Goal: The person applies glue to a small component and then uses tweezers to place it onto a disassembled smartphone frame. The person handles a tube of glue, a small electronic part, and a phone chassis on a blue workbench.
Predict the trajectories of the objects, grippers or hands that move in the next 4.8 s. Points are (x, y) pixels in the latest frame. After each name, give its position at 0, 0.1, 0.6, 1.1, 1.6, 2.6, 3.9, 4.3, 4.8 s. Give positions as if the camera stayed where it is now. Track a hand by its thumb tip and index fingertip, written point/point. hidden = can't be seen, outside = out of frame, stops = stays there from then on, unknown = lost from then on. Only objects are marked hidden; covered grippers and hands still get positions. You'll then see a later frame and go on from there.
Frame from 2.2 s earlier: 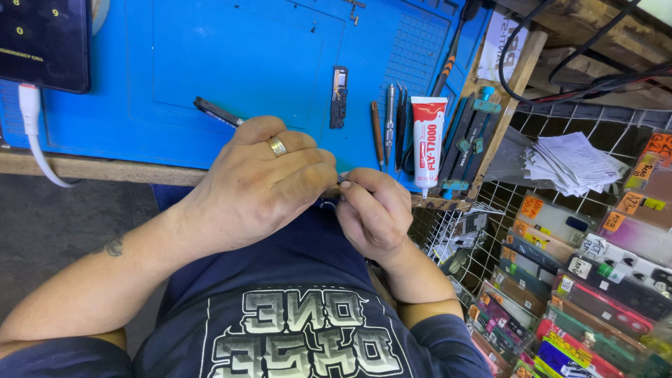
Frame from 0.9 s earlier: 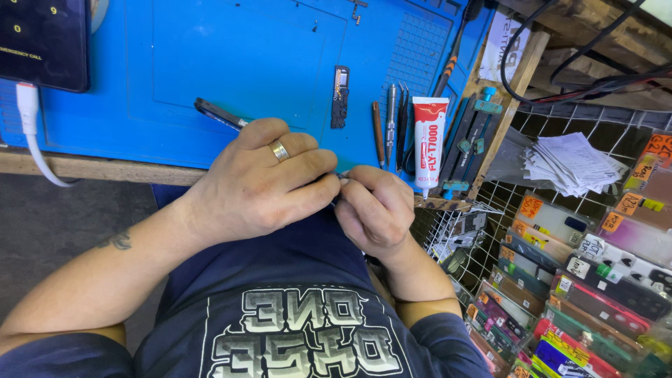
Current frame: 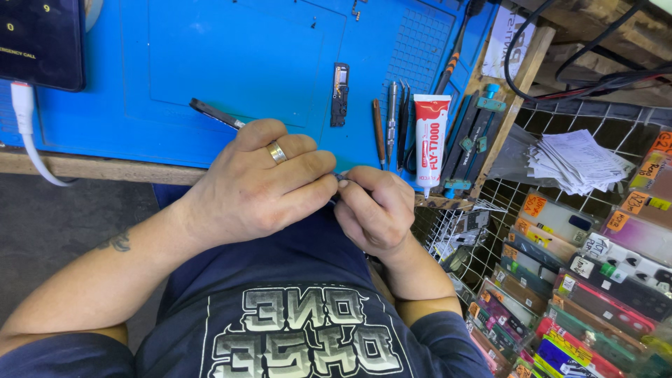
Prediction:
smartphone chassis frame: (222, 117) (221, 116) (222, 118) (221, 120) (221, 120) (223, 123) (260, 106) (261, 101) (234, 96)
white and red glue tube: (430, 140) (430, 140) (430, 140) (430, 140) (430, 140) (430, 140) (449, 138) (459, 144) (391, 205)
small white glue cap with pin: (426, 192) (426, 192) (426, 192) (426, 192) (426, 192) hidden hidden hidden (413, 239)
left hand: (321, 190)/(329, 180) (319, 192)/(325, 180) (329, 191)/(324, 180) (328, 194)/(323, 186) (328, 199)/(319, 189) (327, 195)/(320, 188) (290, 89)/(276, 69) (276, 69)/(280, 46) (337, 218)/(372, 170)
right hand: (340, 190)/(341, 183) (340, 193)/(341, 184) (340, 194)/(341, 186) (342, 194)/(341, 187) (341, 189)/(348, 184) (359, 194)/(381, 173) (437, 156)/(471, 132) (446, 165)/(478, 139) (397, 192)/(372, 162)

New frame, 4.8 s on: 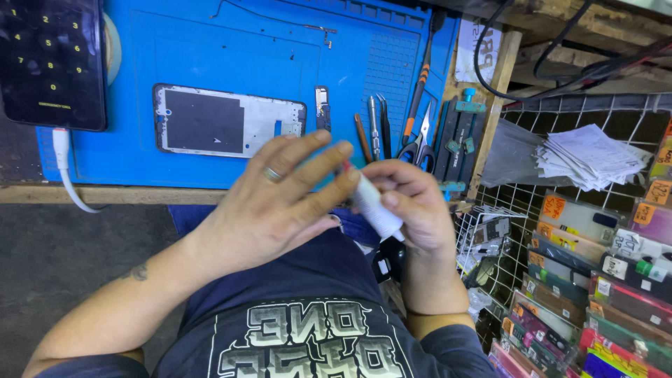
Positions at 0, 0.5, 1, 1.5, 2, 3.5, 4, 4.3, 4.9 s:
white and red glue tube: (371, 204) (346, 207) (364, 232) (363, 240) (347, 219) (270, 199) (295, 206) (297, 200) (252, 224)
small white glue cap with pin: (399, 236) (377, 162) (396, 188) (421, 208) hidden hidden hidden hidden hidden
wooden drawer: hidden hidden hidden hidden hidden hidden hidden (328, 207) (289, 231)
left hand: (329, 224)/(351, 174) (329, 225)/(358, 195) (327, 234)/(358, 224) (336, 250)/(368, 212) (333, 237)/(350, 193) (271, 208)/(247, 166) (293, 204)/(269, 182) (296, 197)/(276, 177) (258, 227)/(220, 198)
right hand: (387, 197)/(364, 173) (391, 203)/(381, 184) (368, 215)/(368, 198) (414, 186)/(409, 178) (403, 200)/(403, 189) (382, 195)/(381, 190) (385, 187)/(384, 187) (366, 192)/(377, 195) (343, 235)/(354, 227)

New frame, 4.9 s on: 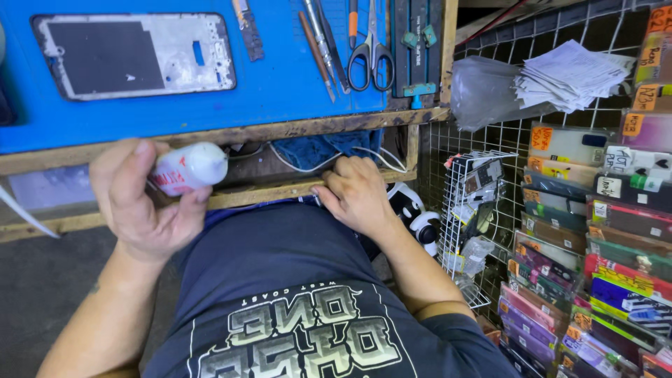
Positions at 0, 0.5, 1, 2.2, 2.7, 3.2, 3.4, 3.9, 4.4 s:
white and red glue tube: (187, 169) (274, 181) (297, 168) (292, 178) (240, 187) (255, 183) (258, 180) (263, 177) (264, 178)
small white glue cap with pin: hidden hidden hidden hidden hidden (338, 156) (331, 143) stops
wooden drawer: (236, 176) (186, 177) stops
blue cloth: (320, 148) (311, 149) (319, 150) (315, 151) (304, 149) (291, 146) stops
left hand: (210, 183)/(148, 146) (270, 199)/(266, 167) (290, 188)/(288, 156) (283, 200)/(281, 163) (245, 210)/(232, 173) (263, 203)/(248, 163) (267, 203)/(250, 160) (271, 199)/(256, 157) (273, 201)/(257, 157)
right hand: (316, 191)/(327, 182) (339, 142)/(340, 143) (343, 158)/(338, 142) (326, 170)/(326, 161) (329, 155)/(328, 144) (335, 165)/(339, 139) (332, 147)/(331, 137) (336, 149)/(333, 133) (337, 149)/(335, 134)

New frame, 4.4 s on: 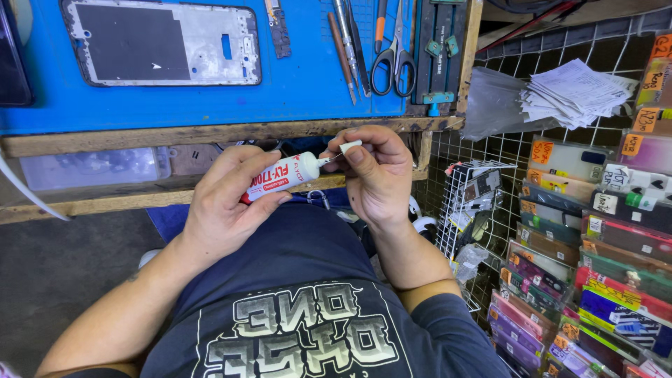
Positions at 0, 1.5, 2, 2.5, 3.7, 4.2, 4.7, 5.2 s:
left hand: (286, 199)/(274, 155) (238, 169)/(226, 163) (224, 148)/(225, 141) (350, 172)/(357, 156) (345, 186)/(348, 172) (342, 187)/(337, 176) (333, 184)/(337, 166) (334, 178)/(335, 168)
right hand: (354, 151)/(352, 136) outside (548, 41)/(490, 4) (472, 64)/(389, 7) (473, 96)/(395, 42) (462, 94)/(386, 46) (458, 116)/(392, 61) (454, 127)/(389, 70)

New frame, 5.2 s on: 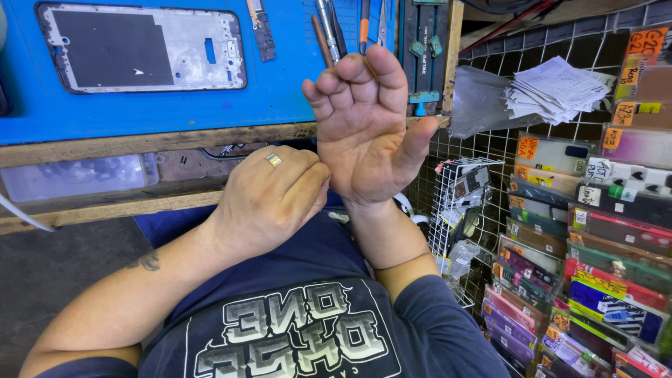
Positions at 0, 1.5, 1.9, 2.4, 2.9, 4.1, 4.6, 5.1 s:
left hand: (324, 180)/(323, 170) (315, 182)/(309, 175) (325, 177)/(314, 183) (323, 175)/(322, 184) (328, 184)/(327, 172) (323, 191)/(320, 178) (318, 190)/(313, 187) (317, 192)/(317, 184)
right hand: (439, 126)/(374, 71) (436, 116)/(375, 67) (435, 122)/(372, 75) (431, 147)/(371, 82) (432, 117)/(368, 71) (422, 117)/(360, 77) (415, 132)/(356, 83) (420, 125)/(360, 80)

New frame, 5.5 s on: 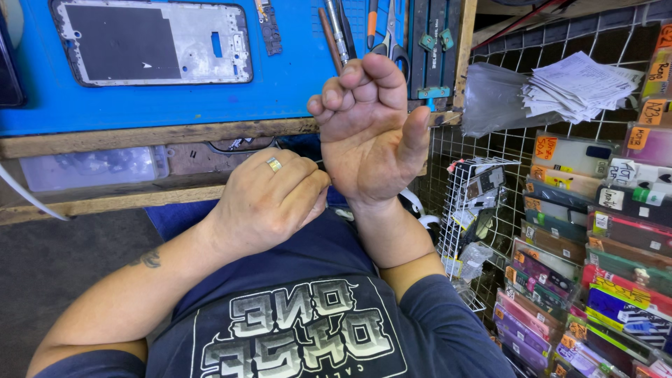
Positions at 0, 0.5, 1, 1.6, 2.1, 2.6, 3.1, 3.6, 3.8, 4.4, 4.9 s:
left hand: (322, 188)/(321, 182) (316, 183)/(302, 173) (314, 180)/(284, 175) (307, 167)/(280, 166) (296, 167)/(275, 171) (296, 171)/(276, 178) (282, 190)/(291, 170) (239, 165)/(234, 154) (106, 105)/(77, 99) outside outside
right hand: (430, 114)/(371, 72) (387, 120)/(357, 92) (327, 191)/(324, 179) (325, 186)/(322, 177) (313, 186)/(312, 174) (317, 180)/(322, 175) (337, 170)/(340, 170) (322, 192)/(322, 179) (311, 192)/(312, 171) (303, 190)/(302, 173) (299, 192)/(298, 176)

